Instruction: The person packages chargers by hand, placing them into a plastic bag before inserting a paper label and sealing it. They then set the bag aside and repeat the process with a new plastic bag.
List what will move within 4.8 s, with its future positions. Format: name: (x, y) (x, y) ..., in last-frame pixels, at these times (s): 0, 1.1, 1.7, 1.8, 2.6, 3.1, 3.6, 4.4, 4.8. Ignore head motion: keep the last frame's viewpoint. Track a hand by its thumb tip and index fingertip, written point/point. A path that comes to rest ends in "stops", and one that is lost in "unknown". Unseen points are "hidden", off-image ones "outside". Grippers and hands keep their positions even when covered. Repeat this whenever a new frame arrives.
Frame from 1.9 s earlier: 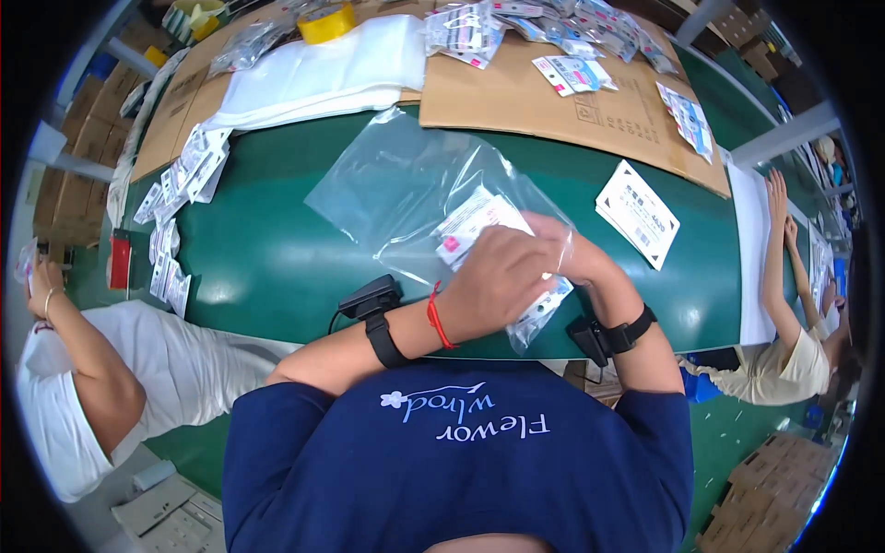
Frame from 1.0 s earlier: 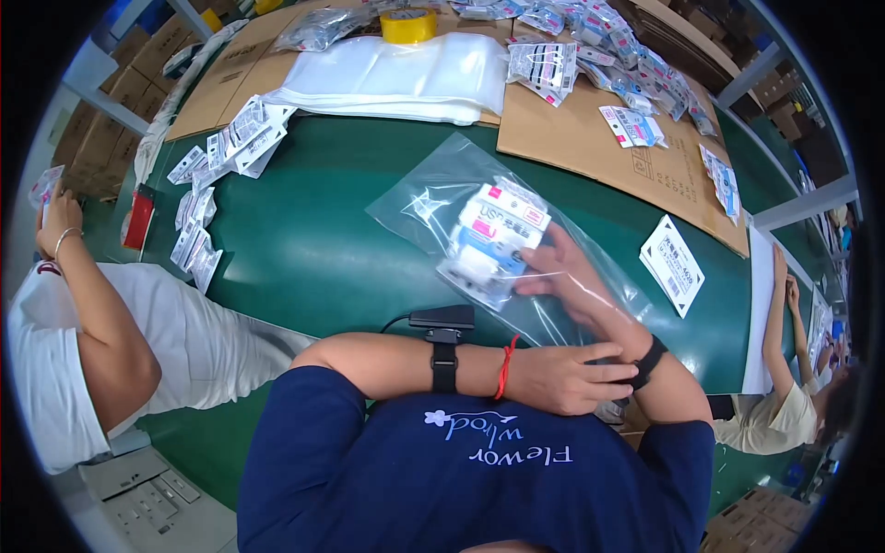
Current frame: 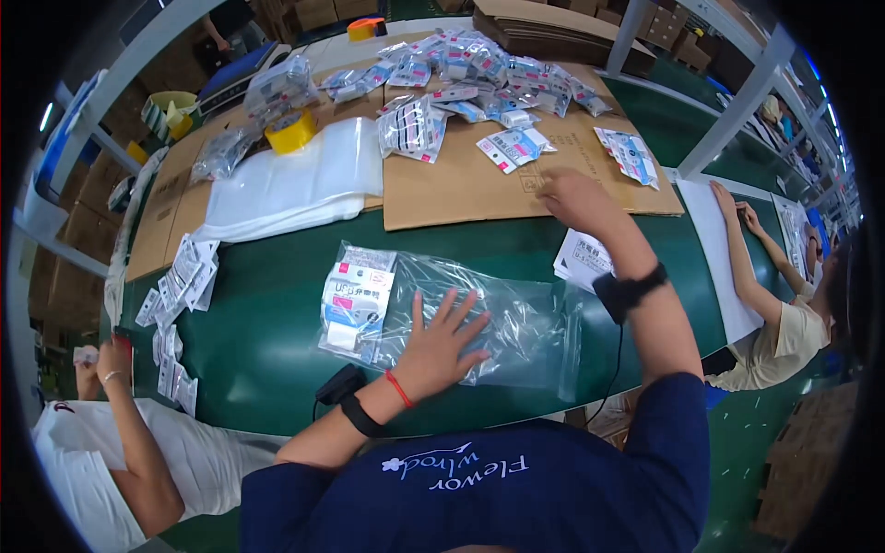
USB charger packet: (514, 148) (410, 268) (431, 281) (437, 283) (488, 310) (607, 262) (578, 364) (422, 292) (431, 279)
USB charger packet: (628, 156) (578, 164) (523, 186) (520, 189) (484, 258) (610, 279) (583, 367) hidden hidden
USB charger packet: hidden (578, 143) (533, 147) stops
left hand: (479, 346)/(475, 297) (415, 293)/(411, 270) (414, 292)/(423, 274) (422, 297)/(424, 273) (469, 311)/(463, 289) (536, 334)/(520, 327) (543, 341)/(537, 336) (564, 402)/(574, 383) (555, 405)/(565, 390)
right hand: (549, 205)/(545, 201) (582, 161)/(583, 148) (552, 213)/(532, 187) (543, 211)/(529, 182) (494, 286)/(498, 241) (624, 255)/(617, 241) (572, 339)/(562, 328) (442, 270)/(433, 266) (452, 274)/(442, 273)

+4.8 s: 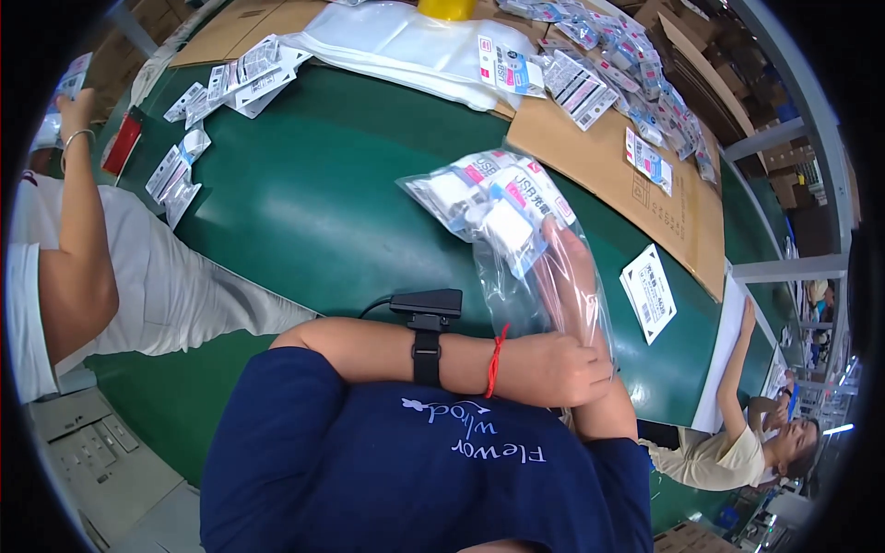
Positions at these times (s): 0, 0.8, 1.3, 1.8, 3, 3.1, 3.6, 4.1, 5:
clear plastic bag: (523, 249) (496, 262) (505, 260) (502, 253) stops
USB charger packet: (521, 210) (485, 182) (459, 167) (460, 175) stops
USB charger packet: (647, 160) (647, 160) (647, 160) (647, 160) (647, 160) (647, 160) (647, 160) (647, 160) (614, 160)
USB charger packet: hidden hidden (564, 130) (550, 123) (559, 198) (574, 207) (586, 219) (557, 268) (548, 276)
USB charger packet: (578, 90) (578, 90) (578, 90) (578, 90) (669, 201) (658, 219) (588, 230) (568, 245) (558, 246)
left hand: (578, 391)/(594, 382) (494, 197)/(515, 163) (506, 244)/(530, 195) (542, 295)/(561, 248) (536, 189)/(550, 189) (549, 195)/(561, 197) (577, 261)/(579, 226) (554, 205)/(579, 201) (545, 224)/(564, 193)
right hand: (550, 218)/(535, 211) (491, 204)/(475, 208) (576, 338)/(559, 330) (549, 180)/(540, 155) (696, 192)/(683, 154) (693, 215)/(681, 171) (646, 223)/(679, 183) (605, 278)/(588, 251) (627, 196)/(627, 171)

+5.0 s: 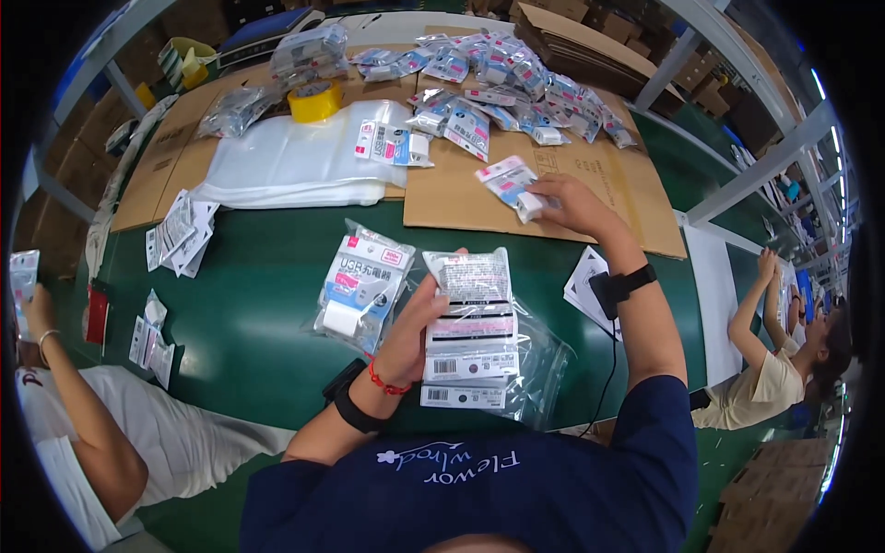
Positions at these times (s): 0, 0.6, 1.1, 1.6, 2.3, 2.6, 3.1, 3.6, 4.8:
clear plastic bag: (442, 325) (442, 325) (442, 325) (442, 325) (453, 303) (453, 293) (440, 304) (470, 316) (443, 349)
USB charger packet: (362, 285) (362, 285) (362, 285) (362, 285) (362, 285) (362, 285) (362, 285) (362, 285) (385, 324)
USB charger packet: (513, 187) (519, 265) (464, 344) (516, 326) (568, 312) (572, 311) (598, 336) (621, 360) (526, 359)
USB charger packet: (470, 312) (451, 297) hidden hidden hidden hidden hidden hidden hidden
left hand: (450, 299)/(465, 255) (421, 271)/(457, 246) (454, 323)/(444, 257) (496, 308)/(496, 279) (495, 359)/(481, 342) (492, 342)/(473, 325) (492, 336)/(479, 329) (526, 357)/(515, 353) (531, 443)/(527, 430)
right hand: (541, 214)/(531, 189) (536, 322)/(536, 277) (515, 365)/(528, 295) (555, 337)/(546, 294) (594, 321)/(592, 298) (599, 323)/(597, 296) unknown

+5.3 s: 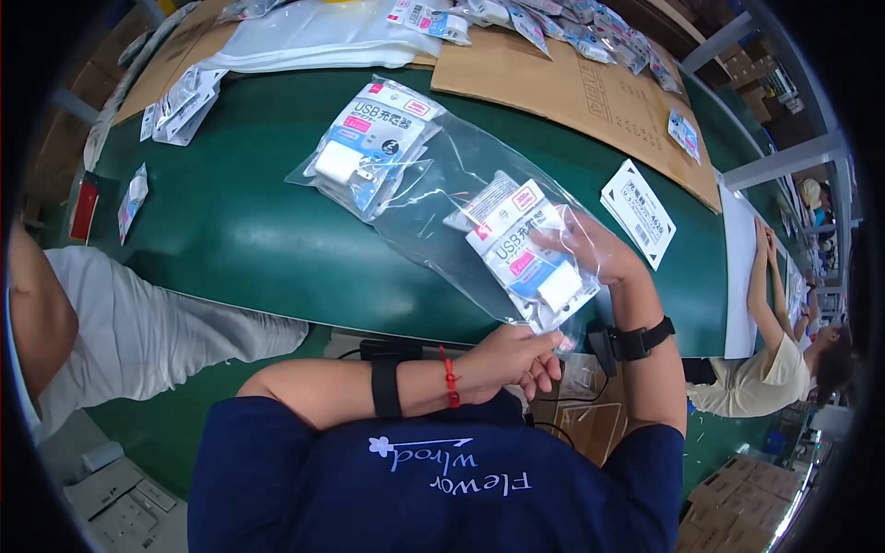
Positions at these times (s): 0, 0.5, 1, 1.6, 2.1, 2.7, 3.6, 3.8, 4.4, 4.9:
clear plastic bag: (442, 207) (448, 211) (438, 219) (450, 213) (450, 213) (450, 213) (450, 213) (450, 213) (450, 213) (470, 221)
USB charger packet: (532, 252) (473, 230) (445, 208) (440, 202) stops
USB charger packet: (429, 21) (429, 21) (429, 21) (432, 20) (307, 24) (345, 125) (543, 249) (545, 259) (600, 245) (592, 346)
USB charger packet: (527, 28) (527, 28) (527, 28) (527, 28) (527, 28) (531, 37) (571, 200) (571, 196) (594, 248) (588, 350)
left hand: (560, 338)/(558, 356) (555, 362)/(560, 378) (516, 403)/(524, 394) (350, 157)/(363, 151) (318, 82)/(297, 53) (317, 117)/(374, 101) (516, 254)/(513, 198) (528, 254)/(526, 192) (546, 279)/(536, 238) (536, 301)/(530, 296)
right hand: (530, 237)/(523, 218) (511, 237)/(500, 242) (510, 286)/(491, 277) (404, 55)/(402, 37) (320, 59)/(319, 25) (535, 35)/(532, 20) (563, 249)/(576, 183) (574, 246)/(584, 182) (627, 247)/(630, 218) (611, 312)/(598, 284)

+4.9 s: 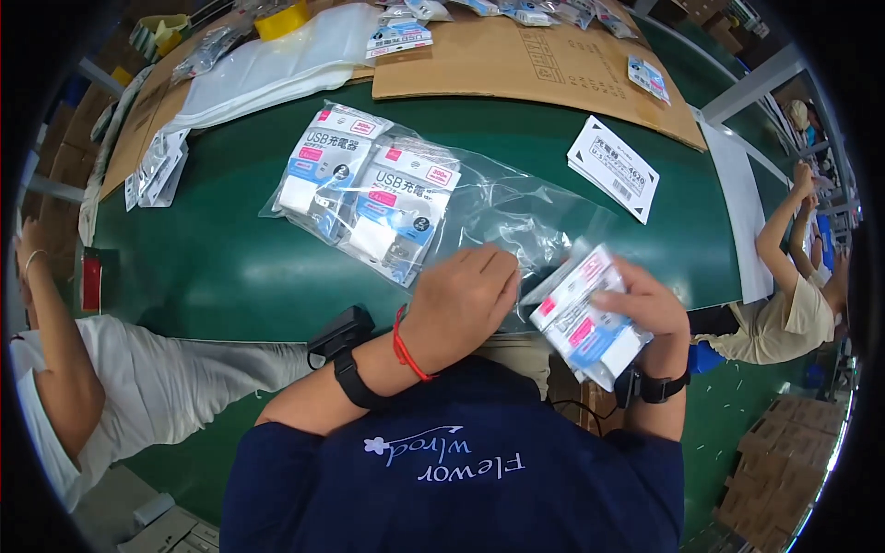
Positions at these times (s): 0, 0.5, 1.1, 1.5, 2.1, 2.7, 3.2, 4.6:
clear plastic bag: (436, 214) (422, 210) (425, 220) (406, 219) (404, 219) (399, 222) (443, 222) (443, 222)
USB charger packet: (400, 207) (400, 207) (388, 211) (380, 215) hidden hidden hidden hidden
USB charger packet: (588, 315) (576, 291) (463, 242) (455, 239) (408, 211) (387, 210) (408, 185) (408, 185)
white printed paper label: (614, 167) (614, 167) (614, 167) (614, 167) (614, 167) (614, 167) (614, 167) (513, 179)
left hand: (516, 281)/(508, 276) (520, 294)/(517, 289) (530, 338)/(537, 323) (525, 344)/(539, 317) (531, 349)/(543, 327) (434, 255)/(420, 183) (450, 269)/(451, 199) (443, 195)/(455, 161)
right hand: (601, 276)/(583, 250) (574, 269)/(557, 248) (473, 216)/(464, 191) (491, 245)/(482, 244) (457, 214)/(445, 219) (524, 254)/(510, 254) (659, 485)/(614, 475) (579, 198)/(591, 158)

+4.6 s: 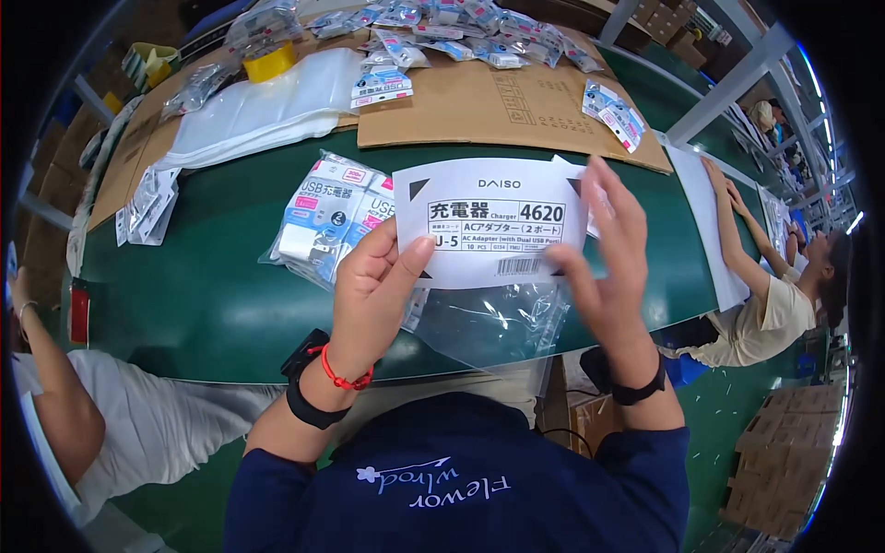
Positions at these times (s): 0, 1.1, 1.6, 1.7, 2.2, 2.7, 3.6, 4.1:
clear plastic bag: (422, 263) (412, 259) (400, 260) (402, 259) (411, 265) (414, 256) (413, 258) (426, 276)
USB charger packet: (321, 210) (322, 215) (320, 212) (325, 210) (332, 199) (332, 224) hidden hidden
USB charger packet: (380, 228) (387, 241) (368, 250) (367, 248) (378, 269) (389, 278) (377, 278) (397, 285)
white printed paper label: (491, 224) (499, 291) (452, 257) (443, 253) (417, 232) (384, 214) (379, 213) (372, 215)
left hand: (429, 243)/(439, 211) (270, 244)/(272, 226) (283, 247)/(261, 213) (280, 242)/(259, 215) (300, 186)/(310, 185) (306, 170)/(324, 170) (347, 186)/(347, 149) (328, 224)/(344, 187)
right hand: (552, 238)/(562, 201) (553, 301)/(554, 305) (509, 276)/(502, 281) (501, 273)/(495, 276) (475, 250)/(466, 249) (457, 241)/(452, 240) (455, 254)/(460, 253) (475, 305)/(460, 282)

